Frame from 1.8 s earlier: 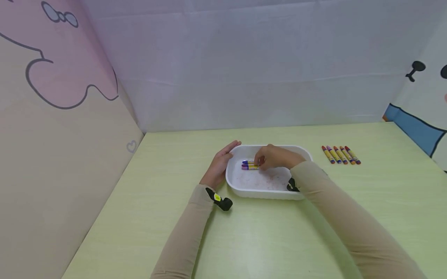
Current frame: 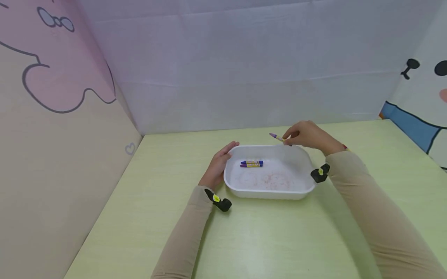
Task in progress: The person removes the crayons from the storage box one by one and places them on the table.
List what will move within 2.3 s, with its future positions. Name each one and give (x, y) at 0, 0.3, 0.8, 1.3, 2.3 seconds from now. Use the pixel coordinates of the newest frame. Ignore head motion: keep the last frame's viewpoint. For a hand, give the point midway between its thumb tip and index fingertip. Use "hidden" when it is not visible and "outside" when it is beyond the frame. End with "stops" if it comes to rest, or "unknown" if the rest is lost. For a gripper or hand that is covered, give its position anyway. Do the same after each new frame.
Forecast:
light purple crayon with yellow wrapper: (279, 139) (306, 134) (330, 140) (350, 146) hidden
right hand: (283, 142) (307, 136) (332, 142) (354, 149) unknown

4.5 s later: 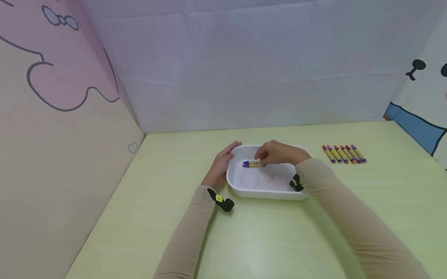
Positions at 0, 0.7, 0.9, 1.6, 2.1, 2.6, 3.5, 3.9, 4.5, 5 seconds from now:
dark purple crayon with yellow wrapper: (254, 165) (254, 165) (254, 165) (255, 163) (281, 136) (310, 133) (322, 154) stops
right hand: (257, 162) (256, 167) (256, 167) (259, 162) (282, 139) (309, 136) (321, 154) (320, 153) (315, 140) (293, 132)

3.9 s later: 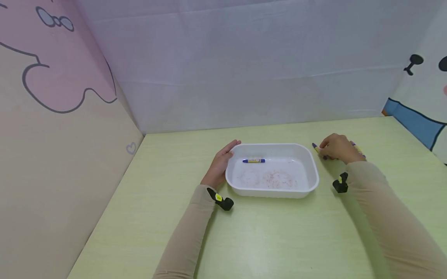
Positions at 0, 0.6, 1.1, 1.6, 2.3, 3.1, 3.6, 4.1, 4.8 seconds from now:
blue crayon with yellow wrapper: (254, 161) (254, 161) (254, 161) (254, 161) (254, 161) (254, 162) (255, 164) (256, 163) (279, 141)
right hand: (319, 151) (313, 137) (291, 130) (266, 141) (257, 159) (258, 162) (258, 163) (259, 163) (280, 145)

